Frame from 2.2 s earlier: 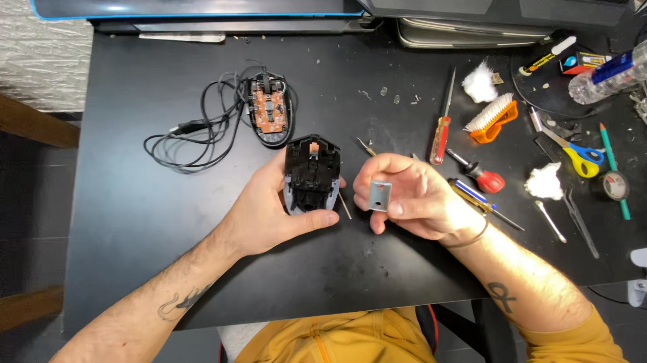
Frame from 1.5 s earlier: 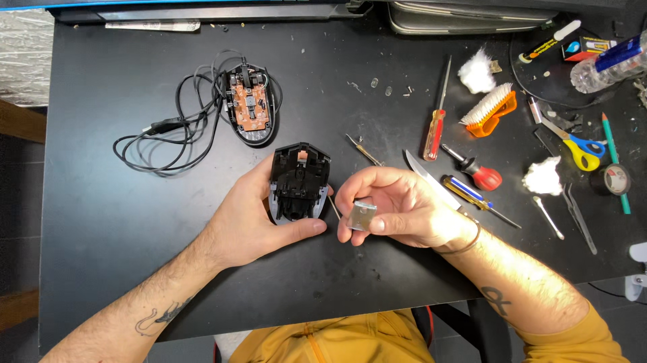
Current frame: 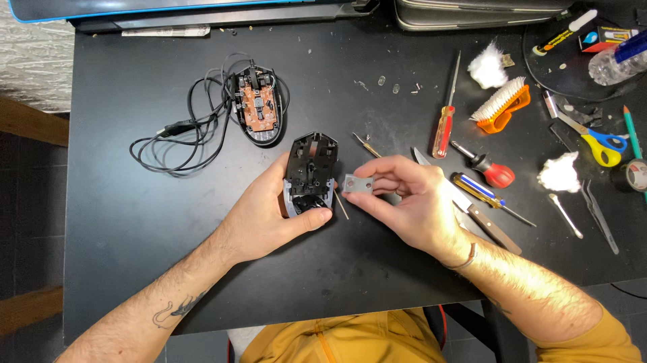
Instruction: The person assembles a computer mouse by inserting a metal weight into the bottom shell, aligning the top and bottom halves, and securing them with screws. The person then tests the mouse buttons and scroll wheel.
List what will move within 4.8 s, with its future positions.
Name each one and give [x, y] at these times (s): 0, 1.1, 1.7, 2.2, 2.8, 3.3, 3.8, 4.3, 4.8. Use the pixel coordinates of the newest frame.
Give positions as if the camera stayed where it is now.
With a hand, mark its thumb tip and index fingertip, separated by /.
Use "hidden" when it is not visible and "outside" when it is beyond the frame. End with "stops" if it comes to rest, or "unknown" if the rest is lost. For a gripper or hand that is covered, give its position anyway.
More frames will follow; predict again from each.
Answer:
black mouse shell with grey rim: [310, 174] [336, 200] [335, 202] [337, 204] [336, 203] [338, 206] stops
metal weight plate with holes: [358, 185] [337, 210] [338, 212] [339, 213] [337, 213] [339, 216] [339, 218] [338, 217] [344, 220]
left hand: [329, 212]/[323, 158] [335, 239]/[349, 178] [334, 238]/[351, 187] [336, 240]/[351, 179] [334, 240]/[347, 183] [338, 244]/[340, 177] [337, 246]/[342, 181] [331, 239]/[346, 184] [334, 240]/[349, 182]
right hand: [349, 198]/[361, 175] [336, 217]/[337, 200] [334, 218]/[337, 204] [337, 224]/[341, 207] [341, 219]/[344, 205] [347, 215]/[342, 206] [346, 217]/[345, 214] [342, 216]/[341, 208] [342, 218]/[347, 211]

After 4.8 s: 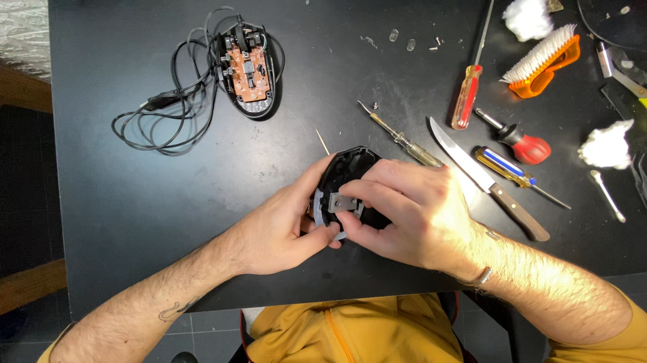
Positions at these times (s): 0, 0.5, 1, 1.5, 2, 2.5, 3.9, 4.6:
black mouse shell with grey rim: [342, 189] [335, 177] [334, 176] [335, 177] [335, 177] [336, 178] [341, 182] [337, 185]
metal weight plate with holes: [343, 203] [351, 189] [352, 195] [350, 197] [349, 196] [337, 188] stops
left hand: [333, 223]/[351, 157] [327, 211]/[337, 143] [328, 211]/[340, 145] [329, 214]/[339, 145] [328, 215]/[335, 144] [333, 216]/[340, 148] [332, 221]/[349, 153] [325, 193]/[347, 173]
right hand: [341, 201]/[346, 193] [359, 182]/[362, 195] [361, 192]/[370, 203] [360, 194]/[371, 207] [356, 192]/[366, 198] [339, 192]/[348, 196] [344, 199]/[348, 190] [339, 193]/[340, 181]

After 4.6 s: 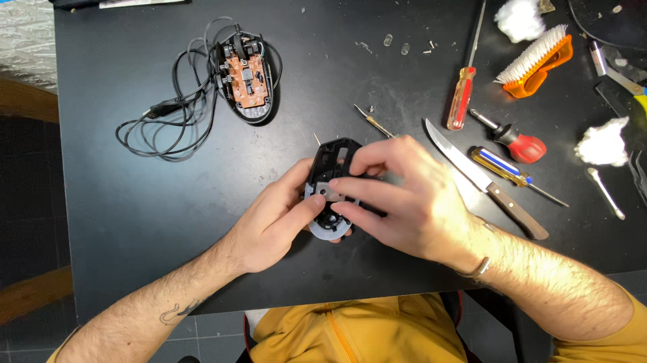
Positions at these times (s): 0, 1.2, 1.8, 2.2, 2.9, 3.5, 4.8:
black mouse shell with grey rim: [333, 187] [338, 194] [331, 201] [328, 199] [328, 185] [329, 185] [330, 193]
metal weight plate with holes: [329, 192] [341, 202] [336, 208] [337, 211] [343, 186] [339, 195] [333, 196]
left hand: [321, 195]/[342, 175] [344, 255]/[343, 152] [330, 252]/[345, 150] [335, 255]/[335, 142] [333, 233]/[330, 139] [334, 237]/[337, 143] [333, 238]/[348, 190]
right hand: [335, 195]/[335, 183] [342, 203]/[338, 191] [343, 217]/[332, 193] [348, 214]/[335, 189] [359, 179]/[344, 177] [348, 191]/[344, 189] [340, 203]/[342, 202]

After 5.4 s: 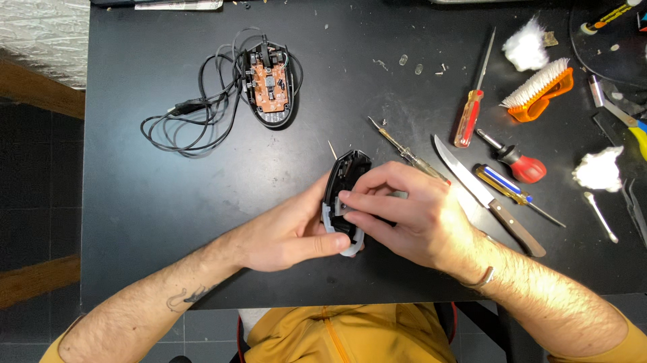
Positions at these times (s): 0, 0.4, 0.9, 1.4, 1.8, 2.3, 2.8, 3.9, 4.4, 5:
metal weight plate with holes: [344, 206] [338, 200] [334, 201] [332, 208] [331, 209] [340, 213] [343, 216] [351, 209] [359, 217] [359, 219]
left hand: [346, 242]/[364, 174] [340, 210]/[361, 181] [339, 199]/[355, 192] [341, 221]/[351, 198] [337, 209]/[354, 191] [326, 205]/[357, 179] [325, 211]/[360, 180] [333, 207]/[362, 167] [353, 242]/[357, 162] [355, 248]/[359, 166]
right hand: [349, 211]/[342, 198] [350, 211]/[350, 193] [345, 208]/[346, 202] [347, 214]/[347, 205] [346, 211]/[341, 204] [343, 222]/[354, 204] [349, 226]/[359, 209] [359, 210]/[357, 198] [364, 213]/[364, 204] [363, 218]/[366, 207]

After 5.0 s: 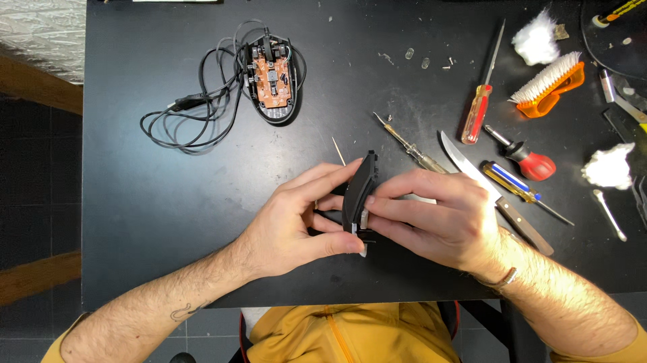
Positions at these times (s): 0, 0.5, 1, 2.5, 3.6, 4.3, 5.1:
black mouse shell with grey rim: [358, 200] [357, 194] [333, 177] [325, 161] [337, 172] stops
metal weight plate with holes: [364, 218] [357, 198] [331, 178] [318, 169] [329, 182] stops
left hand: [360, 247]/[365, 162] [340, 193]/[372, 177] [323, 171]/[351, 148] [319, 185]/[324, 133] [336, 210]/[332, 133] [341, 214]/[332, 137] [342, 210]/[330, 133]
right hand: [368, 216]/[372, 205] [359, 214]/[360, 186] [417, 131]/[416, 117] [373, 163]/[371, 162] [337, 187]/[333, 187] [335, 186]/[329, 179] [336, 182]/[335, 183]

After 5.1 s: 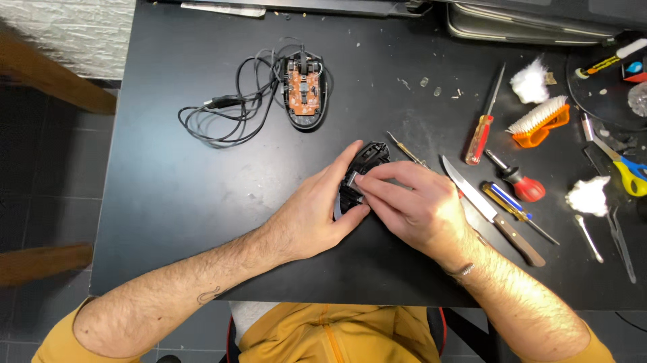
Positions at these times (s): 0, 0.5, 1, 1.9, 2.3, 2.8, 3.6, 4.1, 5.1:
black mouse shell with grey rim: [359, 175] [360, 178] [362, 178] [354, 171] [355, 175] [360, 178] [324, 136] [318, 129] [324, 134]
metal weight plate with holes: [355, 182] [356, 184] [357, 183] [346, 175] [348, 179] [350, 184] [316, 152] [310, 147] [316, 153]
blue and yellow handled screwdriver: [517, 210] [517, 210] [517, 210] [517, 210] [519, 208] [536, 197] [387, 195] [367, 198] [368, 190]
left hand: [365, 210]/[359, 141] [364, 208]/[362, 142] [363, 211]/[363, 144] [360, 180]/[364, 148] [361, 187]/[365, 153] [361, 193]/[369, 163] [325, 147]/[319, 112] [316, 148]/[314, 111] [320, 151]/[320, 121]
right hand: [363, 184]/[362, 185] [365, 184]/[362, 186] [368, 186]/[366, 187] [529, 181]/[530, 174] [534, 209]/[536, 202] [520, 205]/[541, 193] [390, 212]/[383, 210] [369, 206]/[365, 198] [370, 199]/[358, 194]

